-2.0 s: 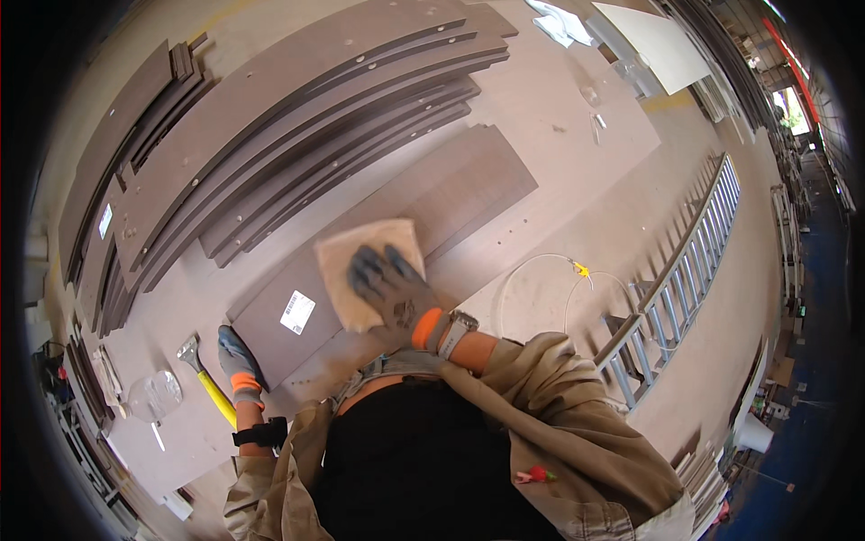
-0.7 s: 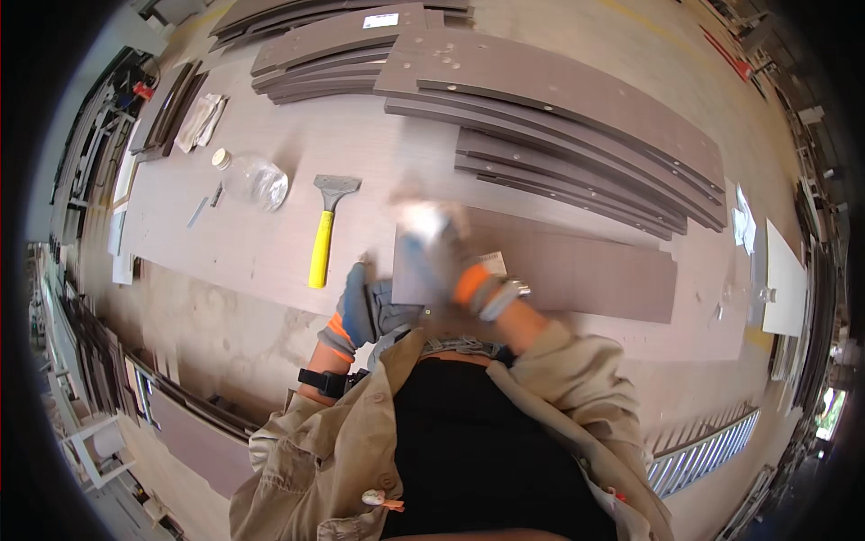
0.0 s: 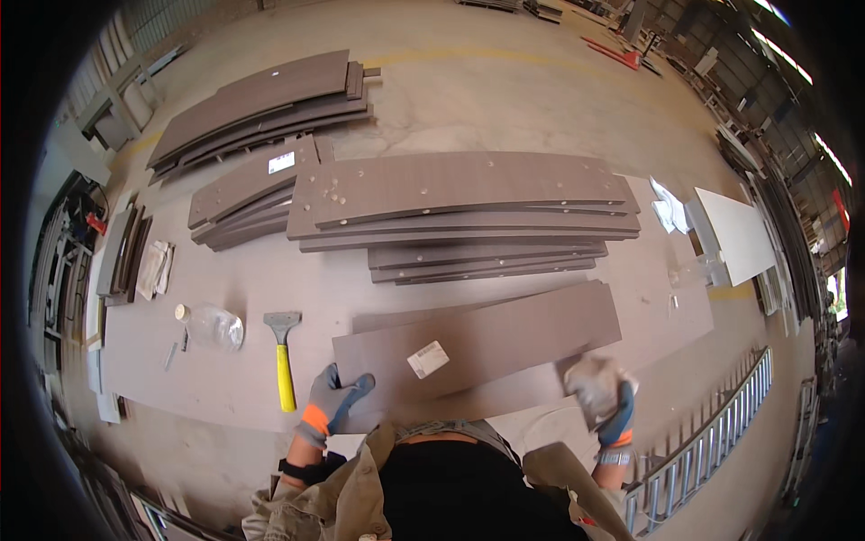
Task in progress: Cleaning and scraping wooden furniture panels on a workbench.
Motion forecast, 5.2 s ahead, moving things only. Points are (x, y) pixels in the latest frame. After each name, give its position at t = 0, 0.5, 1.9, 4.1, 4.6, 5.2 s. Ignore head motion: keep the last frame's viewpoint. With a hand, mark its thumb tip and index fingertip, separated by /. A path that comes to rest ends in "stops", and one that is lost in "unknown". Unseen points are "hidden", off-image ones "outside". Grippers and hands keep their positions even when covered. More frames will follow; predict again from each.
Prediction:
beige wiping cloth: (595, 383) (513, 400) (518, 361) (562, 296) (422, 306) (359, 341)
brown wooden panel with label: (484, 345) (480, 357) (463, 167) stops
brown wooden panel with label: (399, 321) (399, 321) (399, 321) (491, 338) (479, 338) (469, 326)
left hand: (368, 380)/(364, 370) (372, 425)/(384, 403) (309, 187)/(306, 154) (356, 344)/(331, 349) (327, 390)/(346, 395) (324, 374)/(366, 375)
right hand: (626, 384)/(606, 369) (529, 369)/(510, 358) (539, 358)/(532, 340) (535, 310)/(550, 285) (412, 331)/(414, 300) (367, 380)/(353, 351)

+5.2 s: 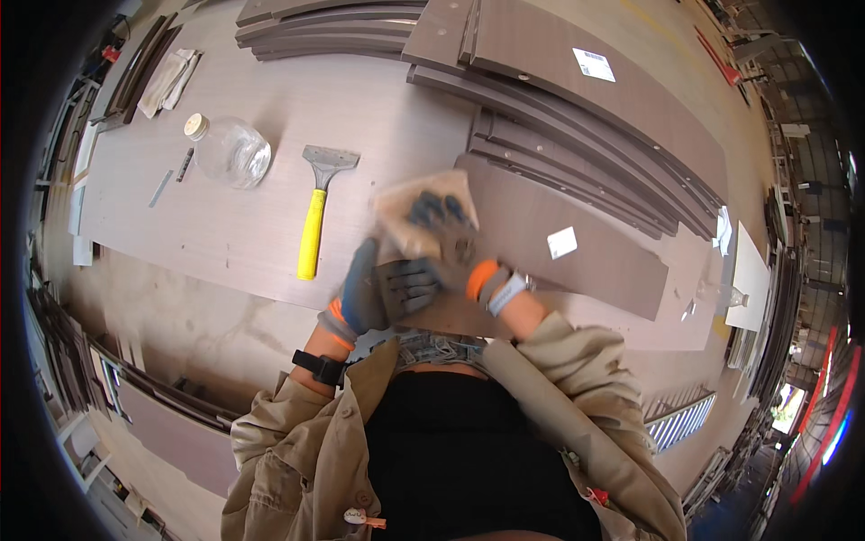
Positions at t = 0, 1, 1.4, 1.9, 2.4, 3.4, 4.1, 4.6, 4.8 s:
beige wiping cloth: (423, 212) (602, 298) (610, 298) (612, 320) (639, 298) (652, 296) (559, 227) (542, 296) (643, 325)
brown wooden panel with label: (547, 243) (560, 238) (562, 238) (556, 237) (582, 276) (575, 274) (557, 264) (559, 257) (539, 248)
left hand: (376, 242)/(423, 256) (462, 206)/(445, 177) (445, 229)/(435, 200) (466, 157)/(455, 131) (488, 257)/(484, 207) (463, 256)/(476, 211) (375, 292)/(368, 292) (454, 269)/(436, 243) (544, 316)/(560, 269)
right hand: (417, 260)/(411, 221) (602, 319)/(616, 315) (616, 318)/(631, 308) (647, 345)/(631, 318) (601, 310)/(615, 297) (625, 295)/(649, 290) (533, 240)/(537, 218) (562, 309)/(561, 282) (645, 341)/(658, 326)

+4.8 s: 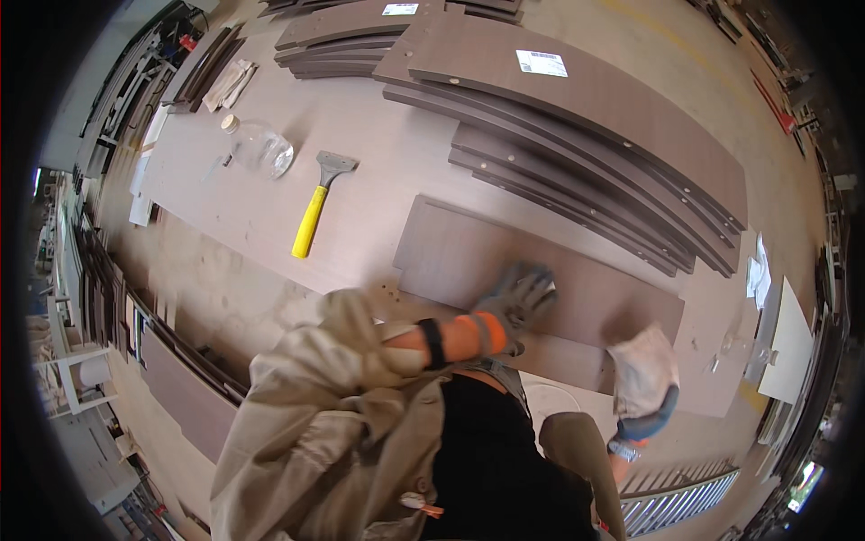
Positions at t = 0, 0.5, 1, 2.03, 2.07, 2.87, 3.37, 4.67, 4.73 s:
beige wiping cloth: (643, 369) (621, 398) (612, 381) (658, 411) (661, 410) (635, 289) (602, 276) (423, 256) (397, 259)
brown wooden panel with label: (543, 275) (549, 280) (561, 271) (581, 290) (582, 292) (568, 293) (541, 278) (523, 277) (518, 274)
left hand: (523, 337)/(546, 289) (552, 310)/(565, 283) (573, 306)/(582, 288) (553, 242)/(534, 226) (553, 244)/(537, 225) (542, 281)/(554, 238) (479, 257)/(453, 214) (399, 278)/(409, 267) (392, 283)/(402, 264)
right hand: (642, 387)/(662, 373) (630, 417)/(643, 407) (644, 395)/(634, 382) (662, 428)/(664, 404) (665, 426)/(667, 402) (609, 282)/(630, 267) (569, 289)/(593, 269) (401, 281)/(429, 248) (385, 294)/(408, 254)

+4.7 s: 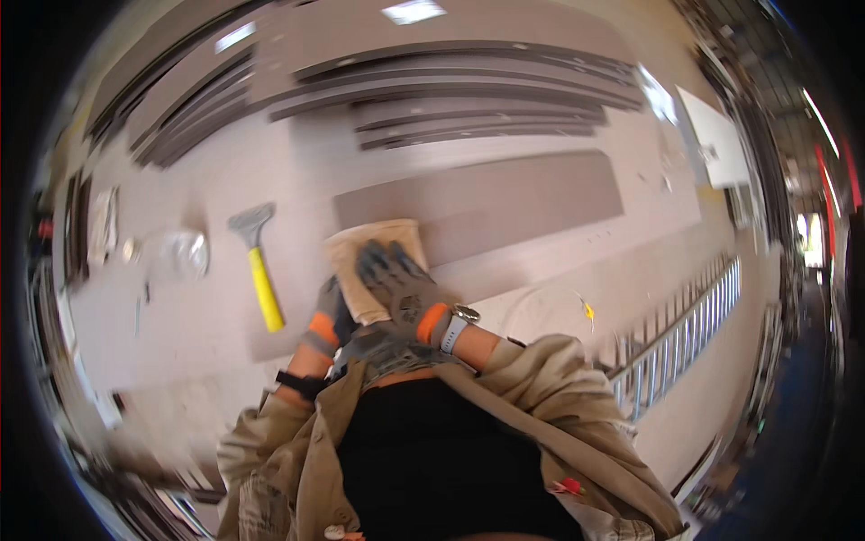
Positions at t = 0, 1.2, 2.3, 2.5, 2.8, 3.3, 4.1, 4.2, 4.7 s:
beige wiping cloth: (374, 264) (554, 159) (533, 186) (535, 179) (537, 188) stops
yellow-handled scraper: (258, 264) (258, 264) (258, 264) (258, 264) (258, 264) (258, 264) (409, 287) (411, 303) (392, 288)
left hand: (375, 292)/(372, 270) (343, 265)/(356, 269) (203, 322)/(181, 331) (174, 290)/(154, 287) (167, 262)/(160, 259) (207, 311)/(217, 307) (300, 300)/(312, 297) (317, 280)/(330, 277) (320, 259)/(336, 257)
right hand: (381, 303)/(377, 254) (554, 166)/(560, 144) (535, 216)/(553, 178) (506, 231)/(518, 193) (491, 306)/(510, 283) (341, 314)/(352, 268) (419, 318)/(430, 272) (419, 337)/(431, 288) (403, 326)/(412, 281)

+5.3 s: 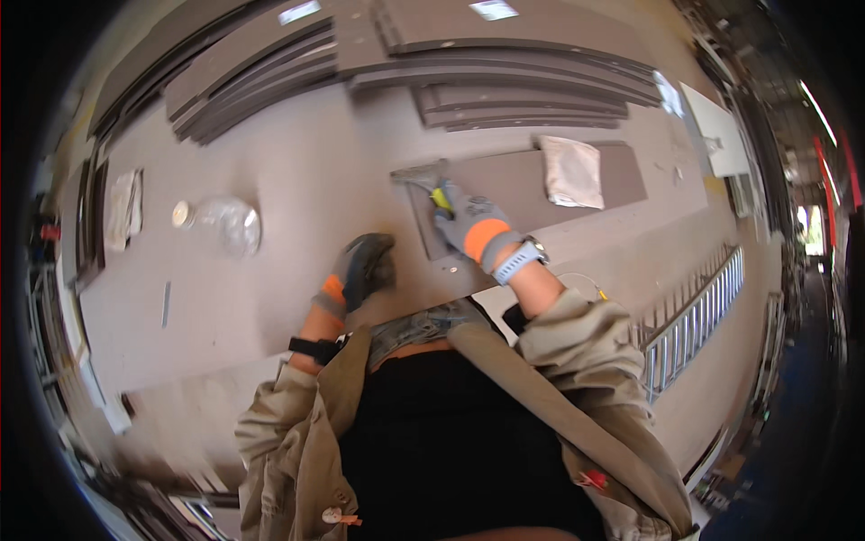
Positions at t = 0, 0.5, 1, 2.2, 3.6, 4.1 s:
beige wiping cloth: (572, 172) (572, 172) (576, 166) (459, 183) (375, 230) (358, 266)
yellow-handled scraper: (438, 197) (603, 229) (665, 229) (652, 193) (562, 210) (481, 225)
left hand: (376, 244)/(388, 245) (424, 220)/(428, 212) (562, 185)/(550, 155) (446, 215)/(429, 199) (358, 259)/(365, 259) (346, 295)/(358, 295)
right hand: (433, 217)/(443, 184) (598, 240)/(604, 228) (663, 233)/(663, 227) (643, 195)/(647, 192) (546, 217)/(554, 208) (462, 240)/(473, 224)

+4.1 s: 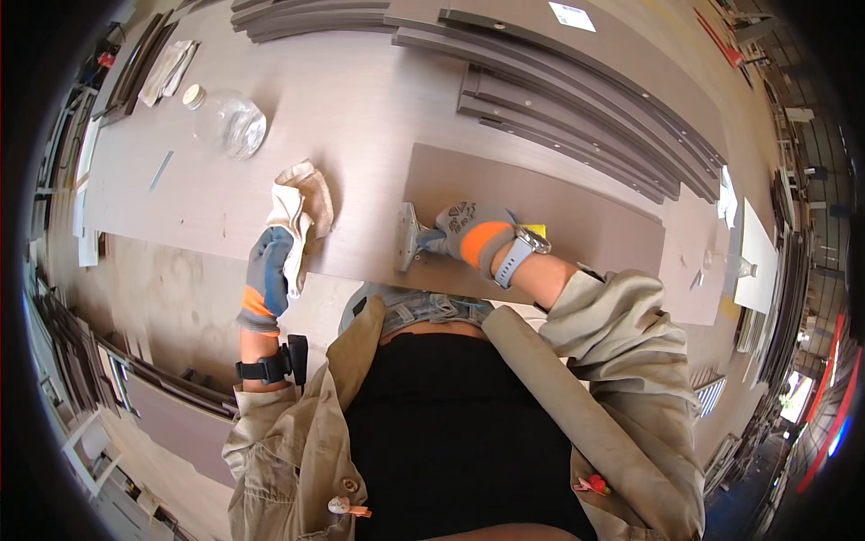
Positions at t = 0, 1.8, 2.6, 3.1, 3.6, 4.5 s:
beige wiping cloth: (299, 216) (339, 191) (342, 199) (340, 212) (254, 259) (207, 177)
yellow-handled scraper: (459, 237) (671, 269) (683, 236) (630, 214) (498, 167) (225, 130)
left hand: (281, 240)/(295, 245) (336, 225)/(316, 212) (341, 233)/(321, 221) (328, 228)/(328, 227) (257, 289)/(253, 254) (202, 207)/(188, 195)
right hand: (429, 242)/(454, 231) (648, 250)/(642, 271) (652, 230)/(659, 241) (592, 209)/(608, 222) (467, 175)/(493, 176) (422, 139)/(450, 124)

